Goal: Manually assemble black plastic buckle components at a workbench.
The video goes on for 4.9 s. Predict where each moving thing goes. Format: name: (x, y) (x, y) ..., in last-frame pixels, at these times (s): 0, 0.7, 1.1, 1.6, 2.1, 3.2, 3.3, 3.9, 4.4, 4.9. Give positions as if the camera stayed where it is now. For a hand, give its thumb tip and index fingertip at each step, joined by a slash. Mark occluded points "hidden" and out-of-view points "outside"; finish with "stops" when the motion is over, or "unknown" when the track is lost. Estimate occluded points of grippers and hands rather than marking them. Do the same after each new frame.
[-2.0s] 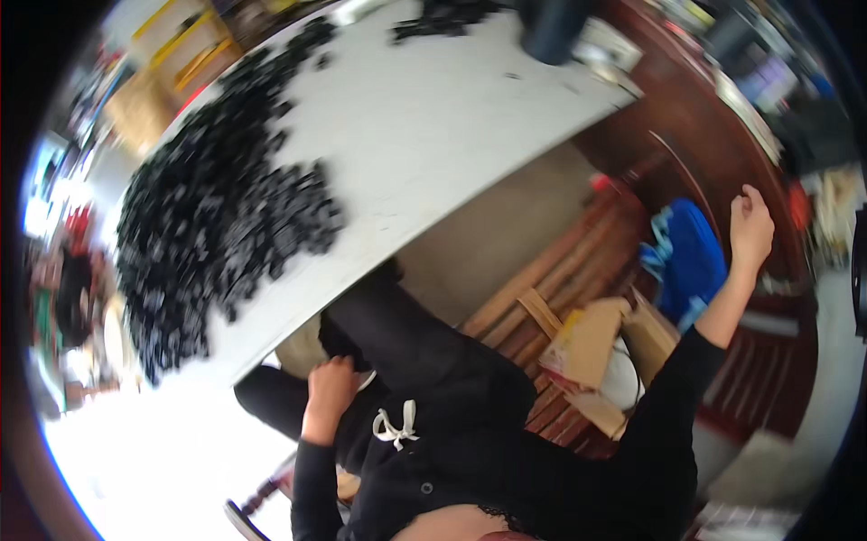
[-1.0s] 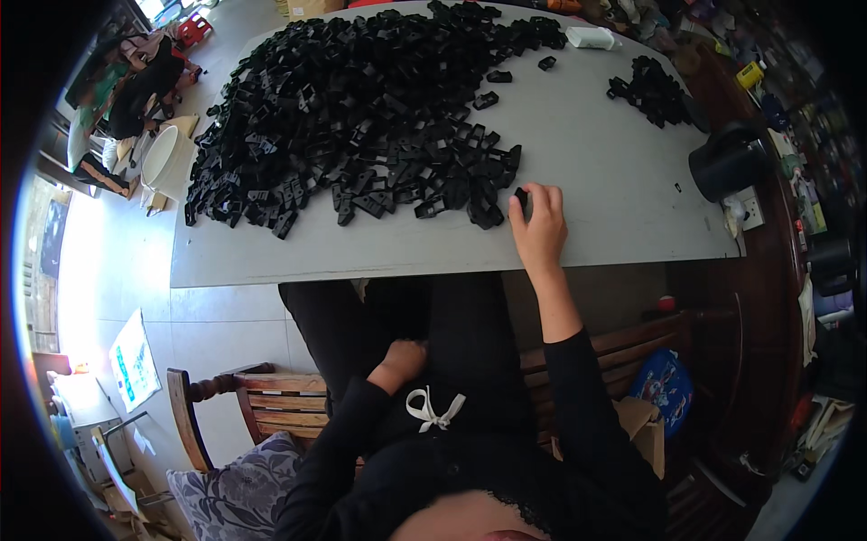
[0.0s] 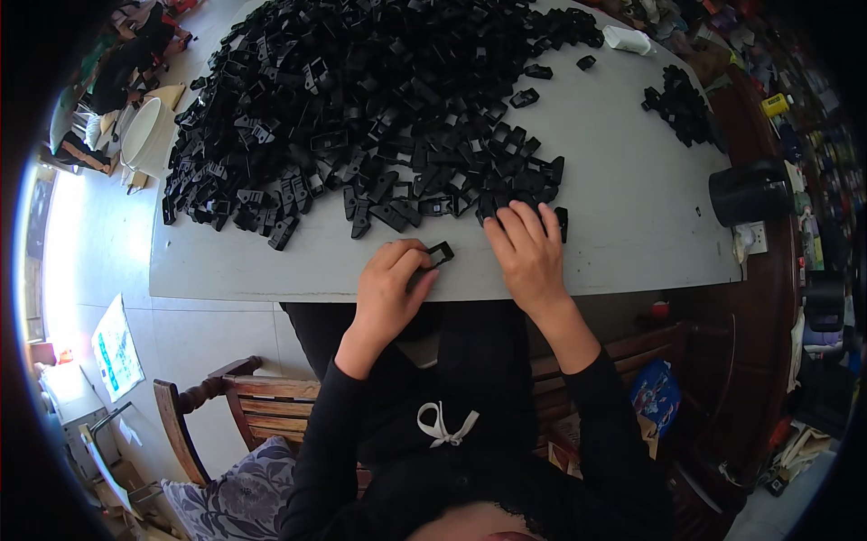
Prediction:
black plastic buckle frame: (435, 256) (431, 262) (416, 263) (416, 269) (426, 285) (426, 285) (426, 285) hidden hidden hidden
black plastic buckle lever: (488, 212) (464, 257) (424, 263) (420, 269) (426, 285) (426, 285) (426, 285) hidden hidden hidden
black plastic buckle frame: (389, 216) (389, 216) (389, 216) (389, 216) (389, 224) (403, 260) (406, 263) (394, 272) (400, 287) (400, 287)
black plastic buckle lever: hidden (477, 209) (477, 209) (477, 209) (471, 224) (408, 256) (412, 261) (398, 272) (400, 287) (400, 287)
black plastic buckle frame: hidden hidden hidden hidden hidden (357, 220) (357, 220) (357, 220) (371, 229) (383, 248)
black plastic buckle lever: hidden (405, 211) (405, 211) (405, 211) (405, 211) (405, 211) (405, 211) (405, 211) (419, 224) (396, 246)
left hand: (428, 271)/(423, 263) (428, 286)/(424, 259) (427, 288)/(429, 237) (424, 286)/(431, 244) (385, 233)/(394, 216) (402, 275)/(407, 247) (404, 277)/(410, 249) (392, 277)/(391, 251) (373, 244)/(358, 236) (380, 263)/(371, 241)
right hand: (500, 236)/(490, 221) (465, 276)/(476, 259) (441, 284)/(435, 265) (442, 300)/(432, 271) (475, 231)/(473, 213) (432, 268)/(411, 251) (437, 270)/(416, 252) (407, 311)/(406, 266) (427, 228)/(425, 211) (416, 250)/(408, 231)

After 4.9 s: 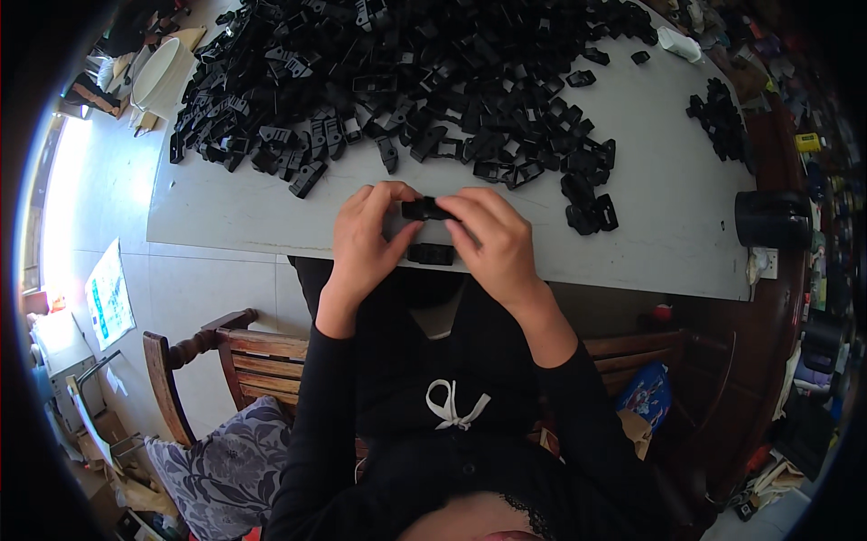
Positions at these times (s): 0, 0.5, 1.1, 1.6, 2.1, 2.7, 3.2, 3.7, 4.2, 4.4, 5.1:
black plastic buckle frame: (417, 210) (418, 211) (404, 237) (407, 259) hidden hidden hidden hidden hidden hidden hidden
black plastic buckle lever: (436, 208) (425, 211) (404, 237) (407, 260) hidden hidden hidden hidden hidden hidden hidden
black plastic buckle frame: (308, 179) (308, 179) (310, 175) (350, 196) (431, 217) (422, 223) (422, 230) hidden hidden hidden hidden
black plastic buckle lever: hidden hidden hidden hidden (480, 207) (441, 219) (426, 230) hidden hidden hidden hidden
black plastic buckle frame: hidden hidden hidden hidden hidden hidden hidden (476, 185) (472, 234) (471, 237) (456, 237)
black plastic buckle lever: hidden hidden hidden hidden hidden hidden hidden hidden (542, 153) (509, 206) (467, 238)
black plastic buckle frame: hidden hidden hidden hidden hidden (529, 176) (529, 176) (518, 191) (512, 199) stops
left hand: (410, 225)/(404, 200) (410, 228)/(406, 196) (319, 187)/(314, 165) (370, 217)/(368, 205) (425, 233)/(434, 183) (428, 240)/(440, 180) (420, 245)/(435, 188) (470, 205)/(476, 187) (459, 248)/(459, 236) (459, 250)/(459, 227) (455, 253)/(465, 224)
right hand: (453, 216)/(450, 194) (441, 218)/(428, 201) (417, 240)/(404, 214) (424, 218)/(412, 204) (499, 218)/(481, 187) (441, 233)/(426, 217) (445, 257)/(440, 230) (542, 192)/(537, 173) (543, 165)/(547, 145) (511, 214)/(514, 188) (482, 249)/(475, 230)

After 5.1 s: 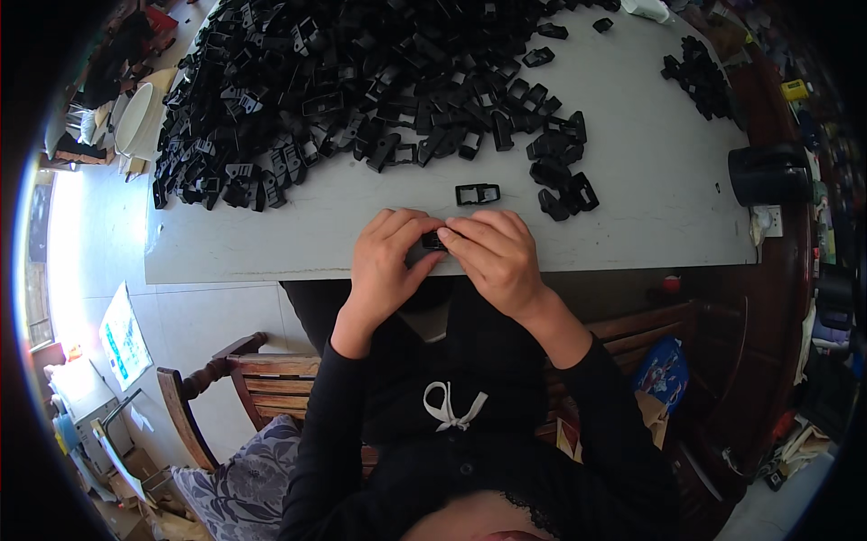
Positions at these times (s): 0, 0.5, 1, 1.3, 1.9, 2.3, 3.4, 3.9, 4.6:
black plastic buckle frame: (477, 195) (477, 195) (477, 195) (474, 207) (457, 219) (456, 219) (455, 226) (443, 235) hidden
black plastic buckle lever: hidden hidden hidden hidden hidden (543, 142) (464, 225) (448, 234) hidden
left hand: (432, 255)/(436, 226) (424, 256)/(431, 226) (432, 274)/(439, 238) (463, 221)/(468, 205) (446, 233)/(446, 223) (447, 232)/(445, 203) (452, 242)/(454, 215) (439, 248)/(441, 223) (420, 185)/(404, 176)
right hand: (457, 248)/(445, 230) (442, 285)/(431, 243) (572, 146)/(562, 135) (557, 137)/(548, 125) (554, 141)/(551, 130) (541, 149)/(546, 135) (486, 237)/(472, 218) (463, 273)/(457, 232) (487, 113)/(478, 106)

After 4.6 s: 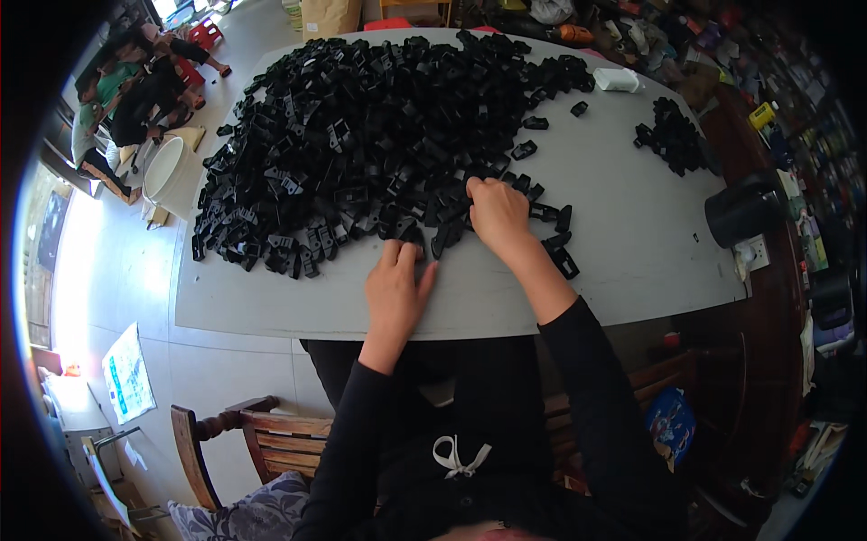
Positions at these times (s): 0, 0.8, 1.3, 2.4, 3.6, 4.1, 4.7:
black plastic buckle frame: (409, 239) (396, 261) (389, 274) (433, 283) (445, 319) stops
black plastic buckle lever: hidden hidden (434, 257) (445, 281) (445, 319) stops
black plastic buckle frame: hidden hidden hidden hidden (430, 240) (440, 282) (424, 289)
black plastic buckle lever: hidden hidden hidden hidden (456, 230) (463, 261) (437, 285)
left hand: (428, 265)/(416, 257) (413, 258)/(404, 262) (389, 265)/(383, 265) (435, 296)/(431, 269) (446, 267)/(450, 241) (429, 288)/(426, 268) (433, 302)/(432, 262)
right hand: (482, 202)/(475, 197) (428, 275)/(433, 262) (431, 283)/(435, 265) (459, 282)/(452, 266) (471, 241)/(461, 226) (462, 266)/(463, 249) (444, 299)/(435, 286)

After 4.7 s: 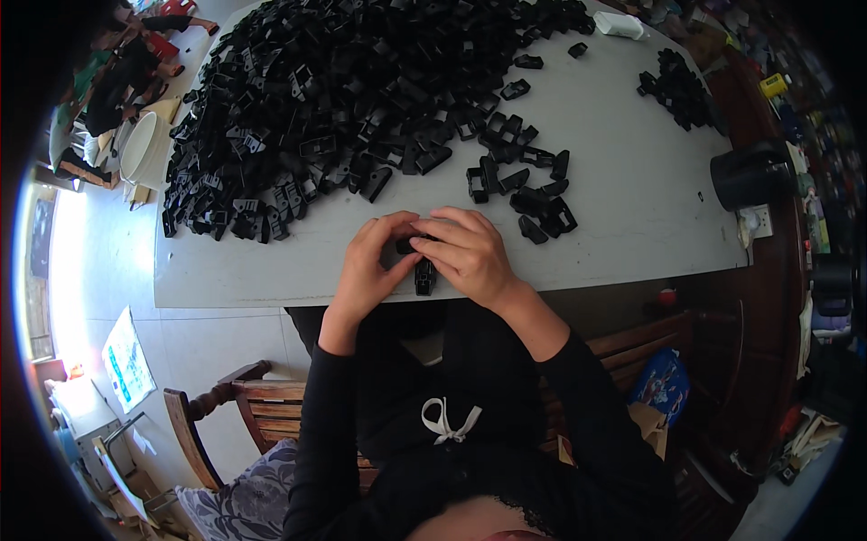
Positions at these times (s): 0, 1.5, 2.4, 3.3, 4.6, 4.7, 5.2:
black plastic buckle lever: (419, 239) (417, 258) hidden hidden hidden hidden hidden
black plastic buckle frame: hidden (476, 184) (456, 243) (466, 274) stops
black plastic buckle lever: (532, 230) (532, 230) (478, 240) (466, 274) stops
black plastic buckle frame: (375, 183) (375, 183) (375, 183) (380, 176) (430, 232) (425, 235) (426, 275)
black plastic buckle lever: hidden hidden hidden (526, 201) (439, 232) (433, 234) (426, 275)
left hand: (416, 257)/(414, 215) (405, 267)/(413, 228) (445, 255)/(450, 221) (376, 192)/(377, 170) (423, 247)/(427, 201) (423, 248)/(427, 202) (348, 180)/(347, 153)
right hand: (428, 254)/(416, 241) (468, 268)/(472, 237) (481, 247)/(477, 228) (520, 216)/(522, 197) (454, 234)/(441, 224) (451, 240)/(436, 230) (442, 293)/(434, 263)

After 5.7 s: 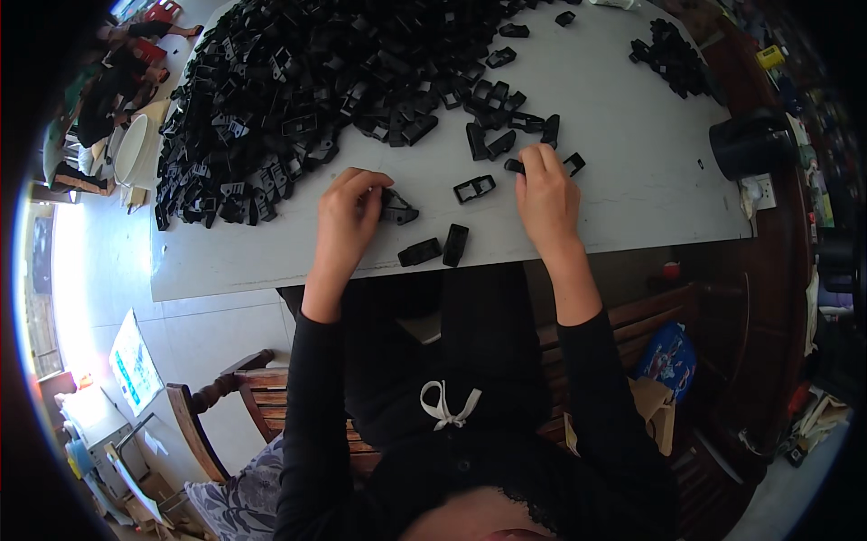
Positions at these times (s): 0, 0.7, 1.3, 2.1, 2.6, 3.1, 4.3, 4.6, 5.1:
black plastic buckle frame: (474, 188) (474, 188) (474, 188) (474, 188) (474, 188) (474, 188) (458, 216) (448, 226) (427, 232)
black plastic buckle frame: (371, 203) (396, 220) (392, 216) (386, 222) (380, 229) (378, 232) hidden hidden hidden
black plastic buckle lever: (516, 166) (484, 202) (441, 206) (400, 218) (383, 222) hidden hidden hidden hidden
black plastic buckle lever: hidden (530, 167) (530, 167) (530, 167) (530, 167) (530, 167) (483, 204) (496, 198) (436, 226)
black plastic buckle piece: (398, 208) (417, 175) (462, 136) stops
left hand: (376, 188)/(386, 179) (405, 223)/(401, 177) (395, 224)/(402, 186) (397, 234)/(392, 178) (398, 236)/(390, 175) (390, 235)/(389, 176) (445, 227)/(442, 211) (450, 239)/(444, 222) (438, 243)/(442, 190)
right hand: (521, 174)/(521, 153) (469, 203)/(485, 191) (450, 200)/(450, 192) (398, 216)/(400, 205) (404, 225)/(387, 211) (399, 236)/(382, 215) (479, 215)/(478, 187) (491, 207)/(487, 179) (449, 234)/(437, 222)

